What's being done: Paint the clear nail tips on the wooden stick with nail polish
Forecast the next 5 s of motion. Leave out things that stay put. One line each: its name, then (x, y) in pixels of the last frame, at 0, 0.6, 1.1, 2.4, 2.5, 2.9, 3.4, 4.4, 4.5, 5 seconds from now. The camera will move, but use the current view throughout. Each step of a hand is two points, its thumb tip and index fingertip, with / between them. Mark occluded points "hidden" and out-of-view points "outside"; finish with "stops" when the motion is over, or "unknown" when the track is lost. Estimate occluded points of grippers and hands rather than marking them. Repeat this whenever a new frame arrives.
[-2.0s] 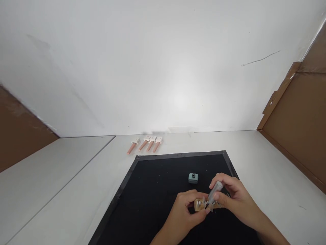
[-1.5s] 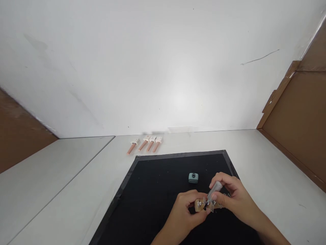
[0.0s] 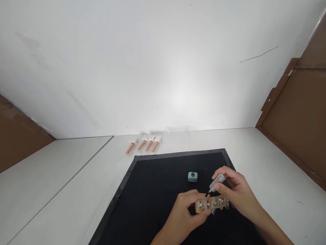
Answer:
silver nail polish brush cap: (216, 183) (215, 186) (217, 188) (216, 183) (217, 183) (215, 192) (215, 184) (217, 182) (216, 181) (216, 188)
left hand: (209, 209)/(211, 212) (208, 209)/(213, 208) (208, 208)/(214, 204) (207, 209)/(210, 205) (206, 208)/(210, 204) (207, 206)/(211, 200) (207, 208)/(211, 204) (205, 207)/(206, 211) (204, 207)/(206, 211) (207, 206)/(210, 199)
right hand: (211, 182)/(213, 183) (208, 187)/(211, 188) (211, 187)/(213, 189) (213, 182)/(214, 184) (213, 181)/(214, 183) (209, 192)/(211, 194) (210, 183)/(213, 185) (211, 179)/(212, 182) (211, 178)/(212, 181) (210, 186)/(213, 189)

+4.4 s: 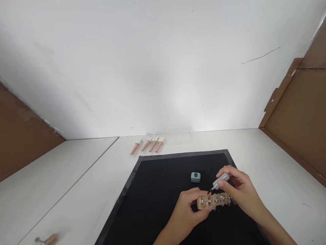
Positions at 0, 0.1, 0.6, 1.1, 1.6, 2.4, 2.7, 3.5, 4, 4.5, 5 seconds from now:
wooden stick with clear nail tips: (214, 201) (214, 200) (214, 199) (214, 201) (215, 202) (216, 201) (216, 202) (215, 201) (215, 199) (213, 199) (210, 195)
silver nail polish brush cap: (221, 182) (220, 181) (220, 188) (220, 187) (219, 184) (219, 188) (218, 186) (225, 176) (225, 176) (227, 176) (224, 187)
left hand: (210, 206)/(211, 210) (209, 206)/(210, 210) (211, 205)/(214, 198) (210, 206)/(215, 200) (211, 207)/(215, 203) (211, 208)/(215, 206) (211, 209)/(216, 205) (211, 207)/(214, 199) (212, 206)/(213, 197) (212, 204)/(211, 196) (209, 201)/(208, 193)
right hand: (215, 179)/(216, 182) (215, 179)/(216, 181) (215, 186)/(218, 189) (214, 184)/(217, 188) (214, 182)/(216, 185) (212, 187)/(218, 191) (213, 183)/(218, 189) (222, 171)/(221, 176) (222, 170)/(222, 175) (224, 169)/(223, 175) (219, 182)/(220, 187)

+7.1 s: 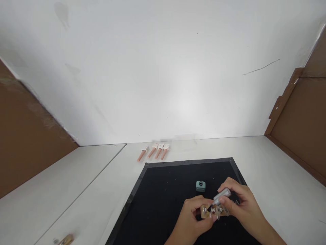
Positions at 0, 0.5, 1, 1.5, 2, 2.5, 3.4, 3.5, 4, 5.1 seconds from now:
silver nail polish brush cap: (222, 197) (222, 198) (222, 199) (222, 199) (223, 200) (224, 198) (226, 195) (226, 199) (223, 196) (227, 190)
right hand: (217, 195)/(218, 199) (218, 196)/(219, 200) (217, 197)/(219, 201) (217, 195)/(222, 202) (217, 197)/(223, 204) (219, 195)/(221, 199) (221, 191)/(222, 196) (220, 194)/(222, 199) (219, 192)/(220, 197) (222, 185)/(224, 191)

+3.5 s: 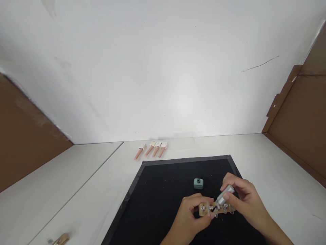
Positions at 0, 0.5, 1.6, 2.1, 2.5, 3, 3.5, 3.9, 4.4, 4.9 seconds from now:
wooden stick with clear nail tips: (217, 208) (218, 211) (219, 210) (205, 195) (195, 192) (191, 186) (192, 186) (193, 188) (194, 190) (195, 190)
silver nail polish brush cap: (225, 195) (222, 192) (226, 186) (236, 168) (220, 170) (211, 173) (209, 177) (217, 183) (226, 175) (220, 185)
teal nail polish bottle: (198, 183) (198, 183) (198, 183) (198, 183) (198, 183) (198, 183) (205, 185) (216, 195) stops
left hand: (214, 215)/(218, 209) (215, 217)/(219, 215) (215, 217)/(219, 209) (197, 191)/(199, 188) (184, 177)/(187, 179) (178, 179)/(180, 178) (179, 178)/(182, 177) (180, 179)/(183, 178) (183, 180)/(187, 178) (185, 178)/(188, 177)
right hand: (219, 191)/(221, 196) (218, 189)/(219, 194) (221, 181)/(223, 188) (239, 164)/(232, 166) (219, 172)/(217, 169) (210, 183)/(205, 171) (209, 189)/(204, 178) (220, 198)/(212, 185) (227, 176)/(222, 174) (219, 184)/(217, 187)

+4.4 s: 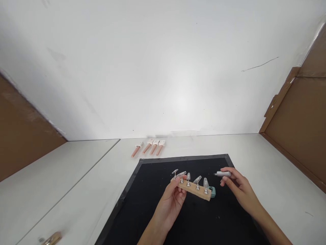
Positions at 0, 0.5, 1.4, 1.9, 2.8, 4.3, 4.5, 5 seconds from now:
silver nail polish brush cap: (223, 174) (217, 184) (214, 185) (221, 180) stops
right hand: (224, 175)/(219, 173) (215, 183)/(214, 185) (213, 185)/(210, 188) (220, 180)/(217, 180) stops

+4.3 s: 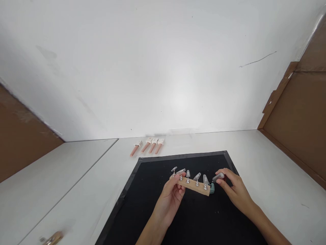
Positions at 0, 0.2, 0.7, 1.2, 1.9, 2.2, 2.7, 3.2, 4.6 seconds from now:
wooden stick with clear nail tips: (191, 185) (191, 185) (191, 185) (191, 185) (191, 186) (192, 186) (191, 186) (191, 188) (209, 203)
silver nail polish brush cap: (219, 177) (219, 177) (218, 177) (219, 177) (218, 177) (217, 177) (218, 176) (222, 173) (236, 185)
left hand: (179, 175)/(184, 173) (179, 175)/(183, 173) (180, 175)/(184, 174) (180, 174)/(184, 173) (180, 175)/(185, 173) (179, 176)/(185, 173) (179, 176)/(184, 173) (182, 175)/(185, 175) (209, 204)/(205, 203)
right hand: (217, 177)/(215, 178) (217, 177)/(214, 178) (216, 177)/(214, 178) (217, 176)/(216, 179) (216, 177)/(214, 179) (215, 177)/(214, 180) (217, 174)/(217, 180) (222, 169)/(220, 172) (240, 186)/(231, 178)

